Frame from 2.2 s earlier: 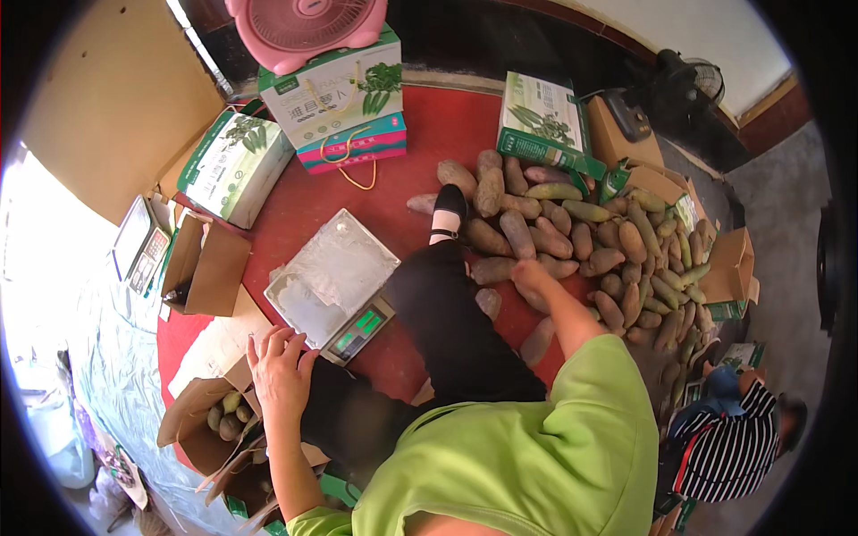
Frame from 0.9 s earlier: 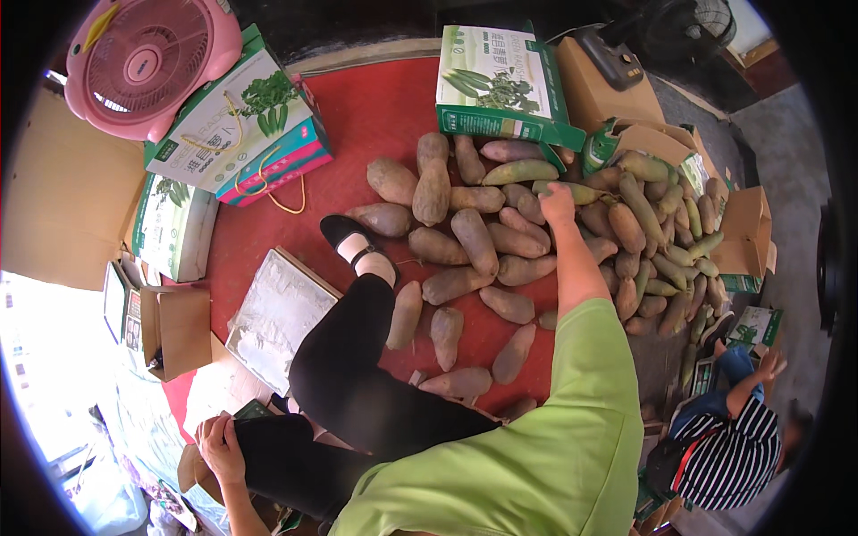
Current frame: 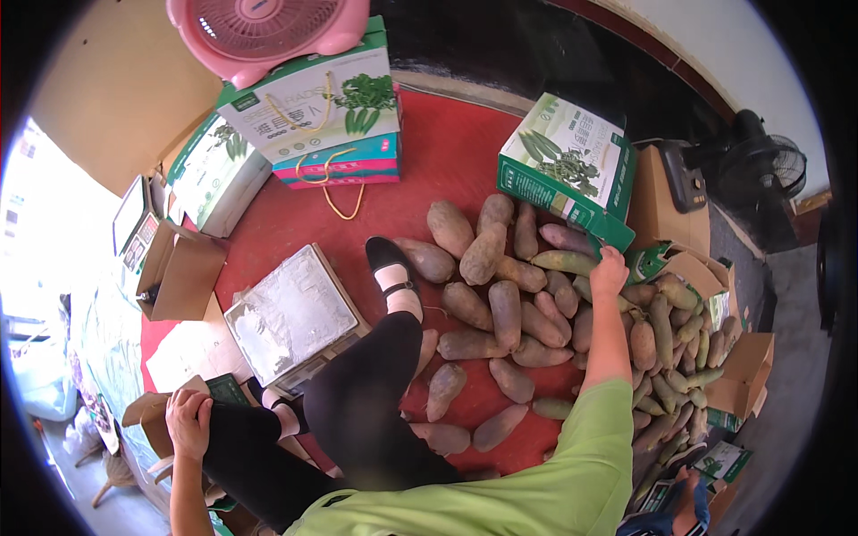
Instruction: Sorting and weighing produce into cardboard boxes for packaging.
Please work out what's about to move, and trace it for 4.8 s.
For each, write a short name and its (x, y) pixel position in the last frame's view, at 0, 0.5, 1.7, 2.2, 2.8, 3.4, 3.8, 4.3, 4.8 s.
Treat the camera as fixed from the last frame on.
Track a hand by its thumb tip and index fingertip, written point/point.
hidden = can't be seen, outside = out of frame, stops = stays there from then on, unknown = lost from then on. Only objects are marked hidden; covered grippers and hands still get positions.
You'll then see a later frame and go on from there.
green and white cardboard box: (568, 163) (564, 158) (283, 265) (215, 329) (197, 360) (194, 387) stops
open carton of radishes: hidden hidden (236, 531) (236, 531) (236, 531) (236, 531) (243, 528) (250, 520) (250, 520)
left hand: (208, 402)/(205, 402) (204, 410)/(201, 407) (199, 420)/(196, 421) (196, 426)/(193, 425) (189, 442)/(182, 439) outside outside stops
right hand: (603, 261)/(602, 251) (649, 162)/(640, 153) (191, 166)/(186, 175) (144, 293)/(143, 293) (148, 349)/(142, 343) (150, 445)/(147, 440) (234, 511)/(232, 497) (244, 504)/(242, 492) (240, 505)/(243, 496)

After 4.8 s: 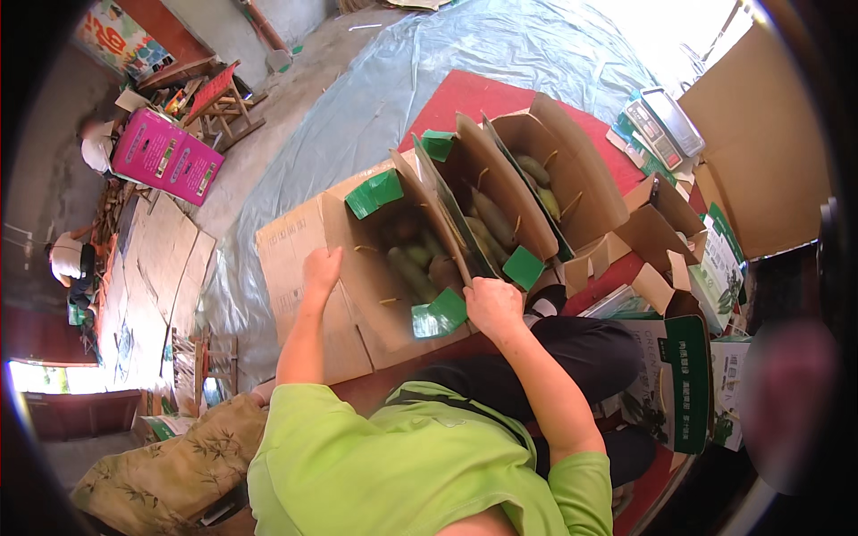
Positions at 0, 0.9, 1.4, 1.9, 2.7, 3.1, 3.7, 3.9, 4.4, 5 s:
open carton of radishes: (405, 257) (327, 297) (310, 293) (310, 293) (310, 293) (310, 293) hidden hidden hidden hidden
open carton of radishes: (485, 217) (485, 217) (487, 214) (480, 212) (474, 219) (430, 239) (314, 305) (310, 303) (294, 295) (294, 295)
left hand: (341, 248)/(333, 261) (301, 228)/(287, 216) (474, 198)/(443, 179) (459, 204)/(437, 181) (438, 214)/(428, 200) (382, 232)/(380, 214) (267, 308)/(253, 291) (259, 300)/(246, 284) (455, 189)/(435, 173) (526, 171)/(500, 160)
right hand: (468, 290)/(479, 294) (495, 251)/(498, 246) (558, 255)/(567, 239) (558, 248)/(566, 233) (542, 248)/(548, 246) (485, 265)/(494, 267) (410, 298)/(413, 300) (510, 228)/(519, 203) (553, 241)/(555, 236) (550, 246)/(551, 243)

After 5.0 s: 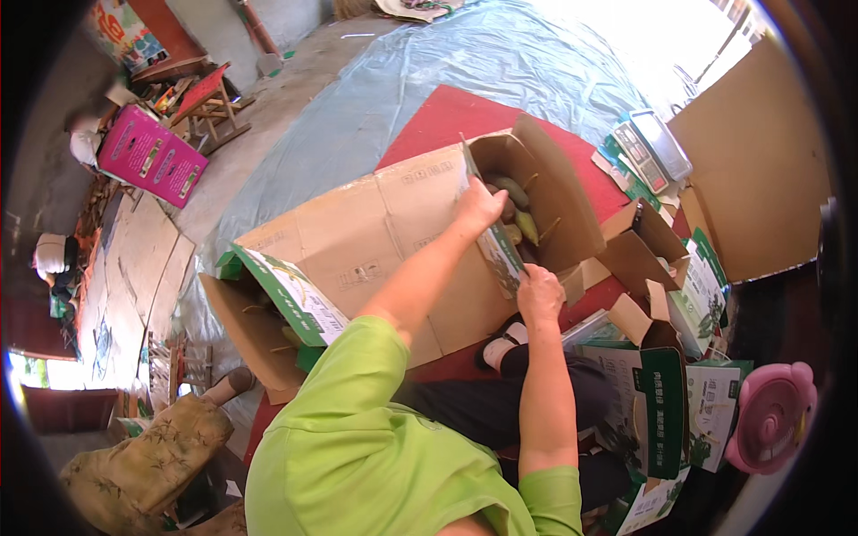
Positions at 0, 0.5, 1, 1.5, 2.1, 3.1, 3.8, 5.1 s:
open carton of radishes: (526, 208) (502, 225) (438, 262) (429, 264) (334, 290) (391, 317) stops
left hand: (502, 193)/(476, 181) (440, 214)/(438, 200) (381, 235)/(380, 214) (368, 236)/(368, 217) (246, 275)/(232, 255) (637, 375)/(670, 362) (620, 415)/(639, 391) (610, 419)/(643, 409)
right hand: (523, 272)/(525, 268) (479, 283)/(481, 283) (474, 264)/(489, 245) (491, 281)/(498, 286) (383, 294)/(386, 286) (654, 448)/(661, 444) (628, 450)/(638, 442) (669, 414)/(690, 400)

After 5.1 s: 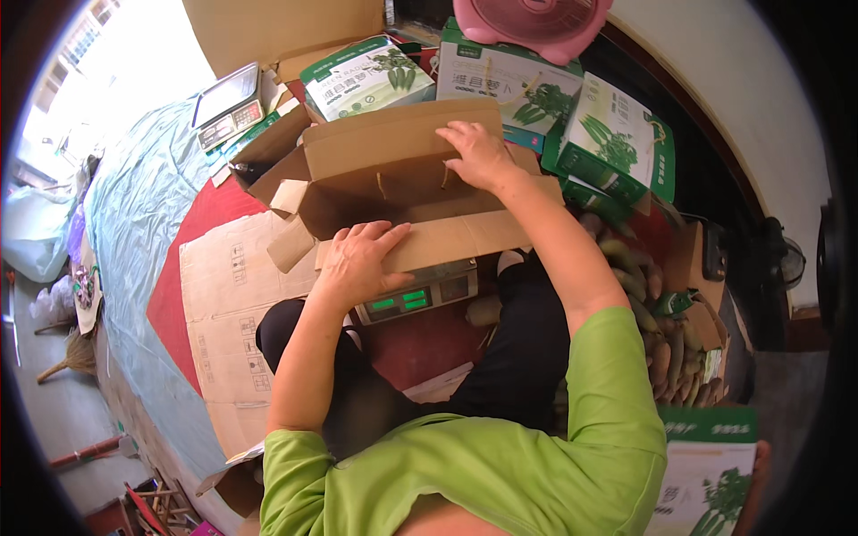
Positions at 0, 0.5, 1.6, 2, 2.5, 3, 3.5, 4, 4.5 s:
green and white cardboard box: (409, 194) (411, 192) (398, 210) (386, 209) (400, 212) (395, 213) (393, 210) (394, 208) (408, 217)
green radish: hidden hidden (555, 369) (556, 365) (562, 362) (593, 326) (509, 180) hidden hidden
left hand: (402, 279)/(404, 227) (382, 243)/(399, 222) (326, 269)/(350, 243) (332, 277)/(352, 253) (352, 277)/(367, 254) (364, 280)/(377, 261) (367, 278)/(378, 259) (369, 278)/(381, 260) (359, 270)/(374, 251)
right hand: (451, 164)/(440, 131) (568, 273)/(569, 263) (578, 354)/(590, 349) (586, 354)/(593, 356) (578, 349)/(584, 347) (615, 309)/(625, 295) (532, 163)/(535, 124) (419, 232)/(405, 215) (564, 203)/(558, 186)

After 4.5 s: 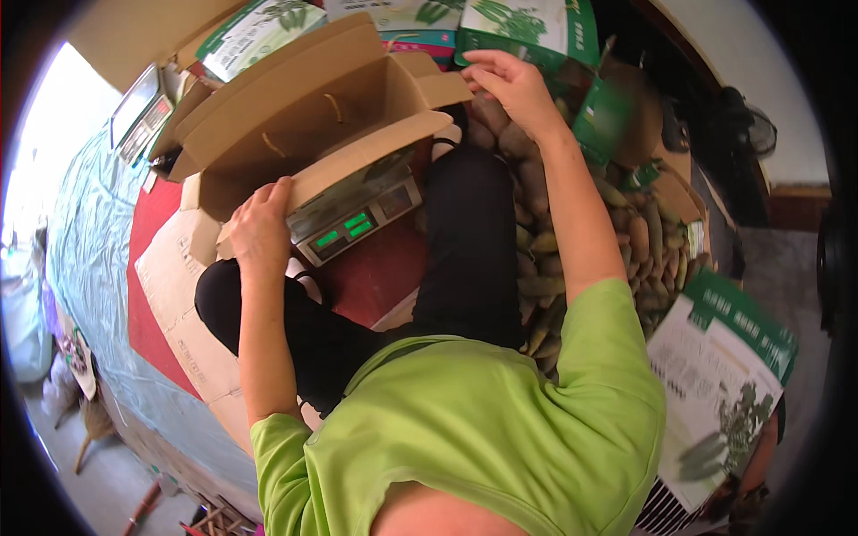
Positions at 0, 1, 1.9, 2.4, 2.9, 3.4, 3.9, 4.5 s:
green and white cardboard box: (319, 141) (331, 130) (298, 135) (296, 136) (296, 134) (295, 137) (309, 133) (318, 138)
green radish: hidden (514, 234) (527, 240) (534, 243) (557, 152) (327, 26) (291, 180) hidden
right hand: (474, 76)/(464, 62) (510, 240)/(509, 233) (508, 214)/(511, 205) (543, 217)/(550, 204) (626, 110)/(626, 95) outside (276, 129)/(265, 134) (548, 168)/(544, 159)

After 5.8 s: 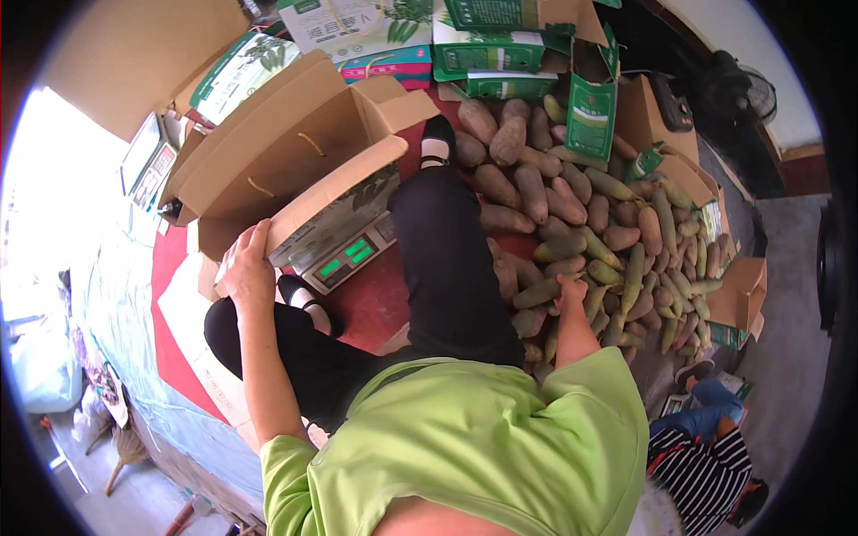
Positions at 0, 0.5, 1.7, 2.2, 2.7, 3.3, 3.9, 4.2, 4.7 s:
green and white cardboard box: (298, 167) (290, 173) (294, 178) (301, 178) (300, 175) (295, 171) (289, 176) stops
green radish: (539, 292) (543, 192) hidden hidden hidden hidden hidden hidden hidden
large brownish radish: (505, 277) (505, 277) (505, 277) (505, 277) (504, 274) (508, 275) (520, 180) (421, 92) (335, 153)
left hand: (257, 248)/(266, 220) (265, 242)/(271, 218) (258, 244)/(269, 217) (251, 247)/(264, 215) (253, 249)/(264, 219) (263, 242)/(270, 219) (265, 241)/(271, 218) stops
right hand: (558, 276)/(570, 280) (541, 198)/(559, 177) (344, 106)/(345, 87) (538, 260)/(542, 255) (507, 279)/(520, 254) (502, 279)/(505, 261) (536, 188)/(563, 161) (465, 106)/(501, 61) (474, 143)/(476, 129)

